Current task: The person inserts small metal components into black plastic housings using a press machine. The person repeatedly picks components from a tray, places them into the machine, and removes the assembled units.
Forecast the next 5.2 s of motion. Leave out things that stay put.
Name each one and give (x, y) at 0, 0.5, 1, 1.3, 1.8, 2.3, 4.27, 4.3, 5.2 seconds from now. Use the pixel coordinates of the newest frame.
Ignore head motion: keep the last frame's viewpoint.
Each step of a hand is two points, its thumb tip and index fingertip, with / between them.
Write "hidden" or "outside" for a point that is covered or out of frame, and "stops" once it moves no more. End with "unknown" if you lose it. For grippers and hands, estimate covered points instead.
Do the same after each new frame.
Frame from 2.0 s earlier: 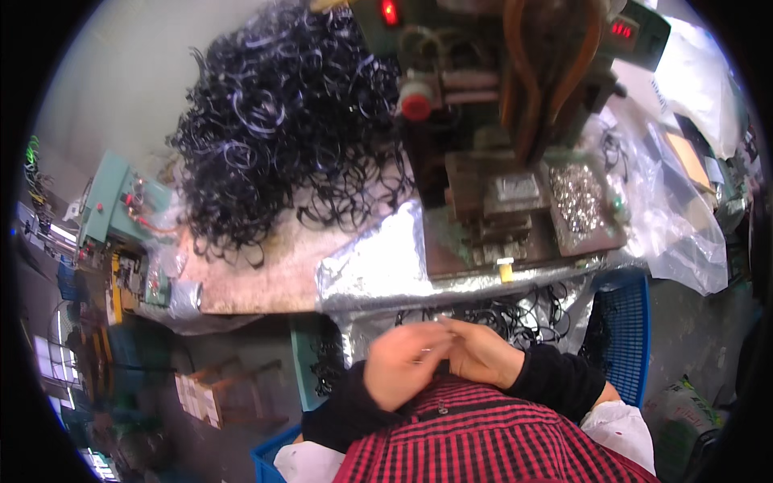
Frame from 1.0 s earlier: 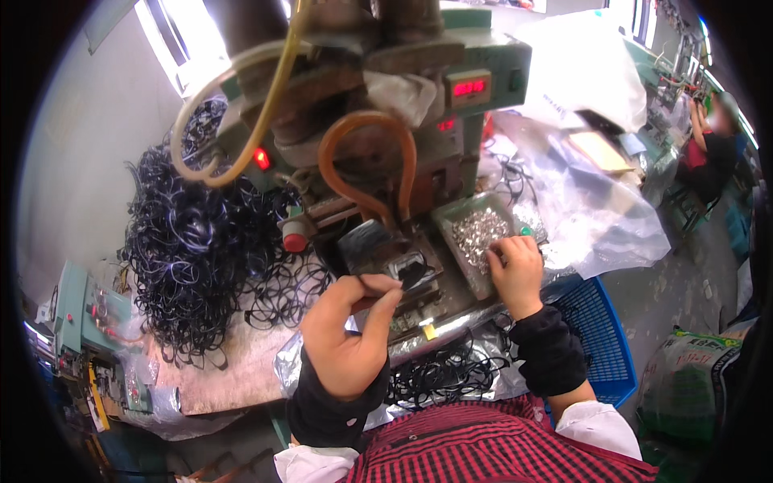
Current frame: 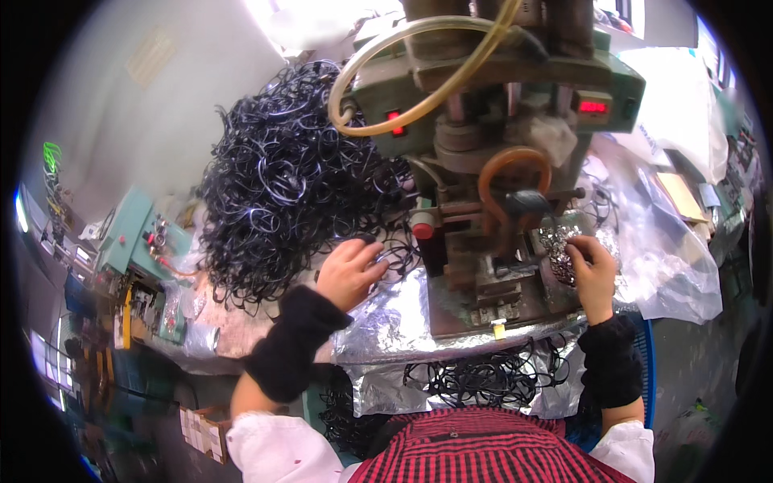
black plastic eyeglass frame: hidden (323, 252) (359, 262) (367, 212) (486, 232) (534, 238) hidden hidden hidden
small metal hinge: (568, 245) (589, 287) (514, 248) (505, 255) hidden hidden hidden hidden hidden
left hand: (373, 272)/(383, 262) (334, 263)/(333, 267) (370, 269)/(366, 270) (392, 236)/(380, 225) (506, 268)/(499, 257) (374, 310)/(371, 298) (508, 268)/(503, 257) (509, 269)/(506, 259) (324, 263)/(319, 263)
right hand: (573, 248)/(574, 243) (593, 300)/(594, 290) (513, 252)/(523, 225) (513, 264)/(519, 226) (574, 248)/(578, 245) (582, 243)/(584, 239) (567, 251)/(572, 248) (564, 254)/(569, 250) (591, 266)/(592, 259)

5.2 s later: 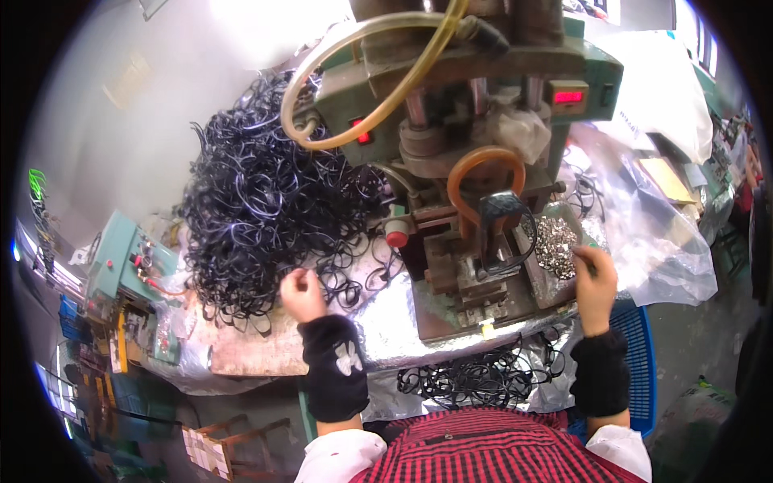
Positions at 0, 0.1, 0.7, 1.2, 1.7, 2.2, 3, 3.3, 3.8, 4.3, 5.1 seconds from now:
black plastic eyeglass frame: (324, 280) (310, 287) (364, 259) (472, 238) (508, 234) (507, 231) (507, 231) (507, 231) hidden hidden hidden
black plastic eyeglass frame: hidden hidden hidden hidden hidden hidden (354, 268) (347, 250) (486, 233) (515, 235) (515, 235)
small metal hinge: (574, 252) (601, 270) (497, 246) hidden hidden hidden hidden hidden hidden hidden hidden
small metal hinge: hidden hidden hidden hidden hidden (554, 233) (496, 246) (490, 249) hidden hidden hidden
left hand: (310, 272)/(305, 272) (308, 283)/(302, 278) (355, 276)/(348, 272) (446, 280)/(433, 268) (496, 272)/(490, 261) (369, 287)/(377, 279) (356, 277)/(353, 276) (345, 264)/(339, 257) (486, 272)/(478, 259) (471, 310)/(465, 287) (324, 246)/(324, 245)
right hand: (581, 259)/(580, 252) (607, 278)/(607, 274) (499, 251)/(508, 222) (555, 252)/(560, 234) (567, 227)/(567, 224) (560, 241)/(559, 232) (498, 249)/(503, 224) (497, 252)/(503, 220) (560, 247)/(563, 241) (565, 236)/(565, 227) (576, 260)/(578, 256)

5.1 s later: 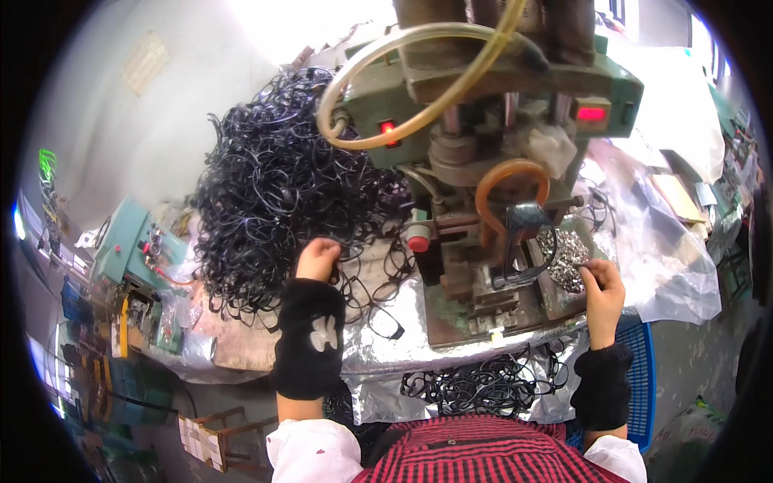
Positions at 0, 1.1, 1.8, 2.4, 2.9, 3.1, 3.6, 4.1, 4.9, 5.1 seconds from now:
black plastic eyeglass frame: hidden (339, 221) (527, 241) (525, 241) (525, 243) (525, 243) (525, 243) hidden hidden hidden
black plastic eyeglass frame: hidden hidden hidden hidden hidden hidden (347, 254) (484, 244) (527, 242) (527, 242)
small metal hinge: (581, 266) (504, 269) hidden hidden hidden hidden hidden hidden hidden hidden
small metal hinge: hidden hidden hidden hidden (565, 242) (601, 275) (509, 254) hidden hidden hidden
left hand: (338, 246)/(338, 245) (313, 225)/(316, 218) (501, 279)/(492, 267) (484, 288)/(481, 274) (377, 264)/(381, 256) (375, 269)/(384, 264) (332, 259)/(341, 264) (464, 282)/(454, 273) (392, 302)/(387, 295) (363, 277)/(365, 268)
right hand: (586, 272)/(588, 268) (510, 278)/(515, 237) (572, 259)/(578, 253) (553, 251)/(556, 247) (568, 247)/(567, 241) (604, 283)/(604, 275) (512, 262)/(523, 230) (541, 271)/(541, 240) (588, 246)/(588, 242) (570, 249)/(572, 243)

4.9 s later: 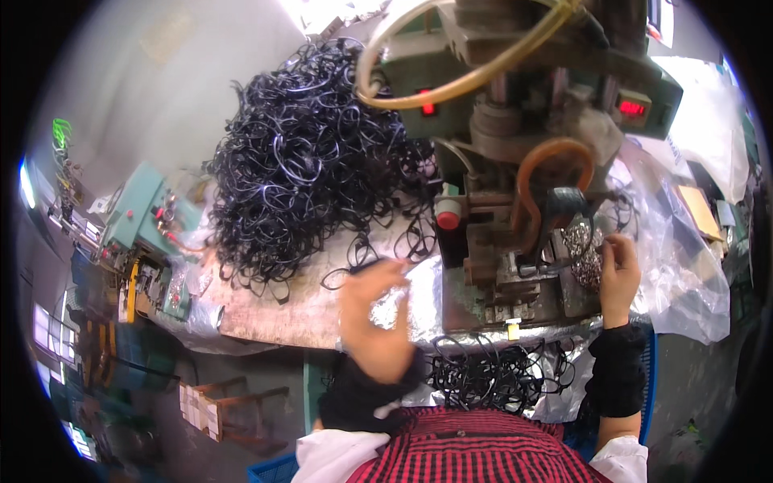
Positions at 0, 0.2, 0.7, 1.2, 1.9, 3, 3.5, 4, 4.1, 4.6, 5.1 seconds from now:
black plastic eyeglass frame: hidden hidden (358, 238) (395, 243) (548, 224) (549, 234) (549, 234) hidden hidden hidden hidden
black plastic eyeglass frame: hidden hidden hidden hidden (399, 271) (354, 268) (385, 256) (381, 211) (449, 230) (515, 229) (552, 232)
small metal hinge: hidden (586, 241) (617, 289) (536, 245) hidden hidden hidden hidden hidden hidden hidden
small metal hinge: hidden hidden hidden hidden hidden (625, 283) (536, 246) (525, 264) hidden hidden hidden
left hand: (406, 286)/(402, 279) (375, 258)/(378, 248) (357, 237)/(357, 240) (390, 254)/(386, 254) (531, 268)/(525, 254) (367, 269)/(364, 269) (397, 266)/(390, 264) (424, 249)/(415, 240) (467, 271)/(459, 265) (533, 271)/(531, 256) (332, 234)/(328, 230)
right hand: (608, 246)/(609, 241) (590, 246)/(592, 240) (622, 298)/(621, 290) (538, 253)/(549, 228) (591, 251)/(596, 247) (631, 291)/(631, 286) (538, 250)/(546, 230) (531, 273)/(541, 230) (563, 265)/(572, 236) (576, 247)/(576, 235) (598, 249)/(600, 247)

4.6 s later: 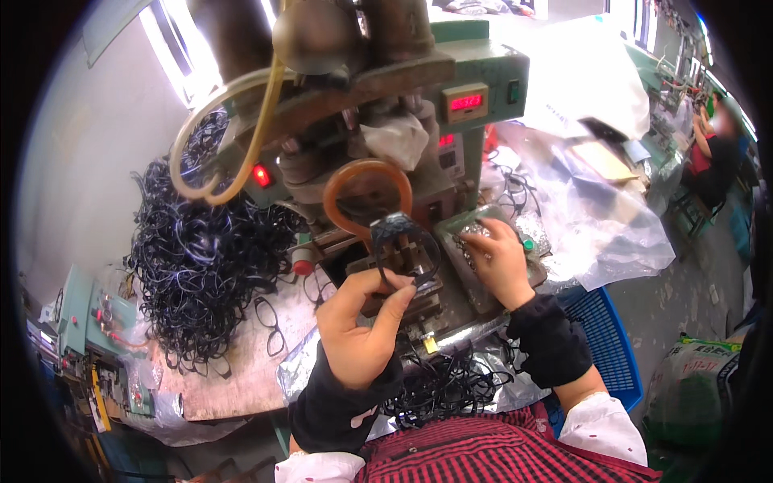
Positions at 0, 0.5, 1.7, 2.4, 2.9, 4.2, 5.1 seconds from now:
black plastic eyeglass frame: (405, 251) (445, 242) (445, 242) hidden hidden hidden hidden
black plastic eyeglass frame: (269, 326) (269, 326) (268, 295) (396, 252) (421, 252) (421, 252) hidden
small metal hinge: hidden (492, 238) (404, 270) hidden hidden hidden hidden
small metal hinge: hidden hidden hidden hidden (485, 248) (407, 271) (411, 265)
left hand: (407, 292)/(400, 279) (246, 302)/(242, 299) (265, 317)/(249, 308) (402, 292)/(394, 282) outside (229, 306)/(260, 318) (266, 330)/(264, 307)
right hand: (474, 247)/(471, 236) (496, 242)/(498, 239) (416, 273)/(419, 236) (496, 250)/(501, 247) (484, 248)/(491, 242) (410, 280)/(412, 267) (418, 273)/(423, 259)

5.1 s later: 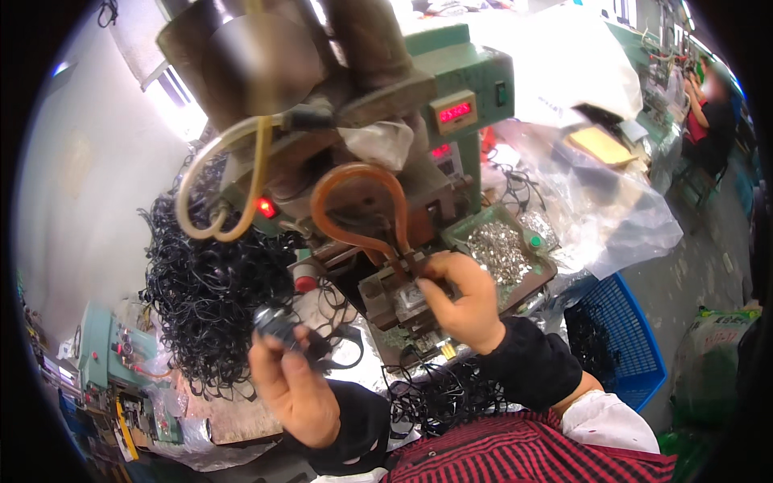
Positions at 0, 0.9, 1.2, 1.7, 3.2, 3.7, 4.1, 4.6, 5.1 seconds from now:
black plastic eyeglass frame: (309, 339) (403, 264) (420, 255) (450, 256) hidden hidden hidden hidden hidden
black plastic eyeglass frame: hidden hidden hidden hidden (347, 283) (406, 266) stops
black plastic eyeglass frame: hidden hidden hidden hidden hidden (306, 350) (306, 350) (306, 360) (330, 330)
small metal hinge: hidden hidden hidden hidden hidden hidden (492, 235) (529, 253) (429, 272)
left hand: (284, 352)/(280, 331) (414, 299)/(403, 297) (419, 294)/(408, 292) (286, 310)/(282, 306) (352, 317)/(339, 313) (413, 302)/(403, 295) (247, 369)/(241, 360) (299, 351)/(297, 351) (324, 331)/(324, 330)
right hand: (426, 282)/(429, 268) (518, 274)/(526, 265) (483, 258)/(484, 253) (502, 245)/(499, 236) (453, 286)/(446, 255) (479, 245)/(484, 238) (492, 241)/(492, 237) (531, 260)/(529, 253) (430, 276)/(430, 252)

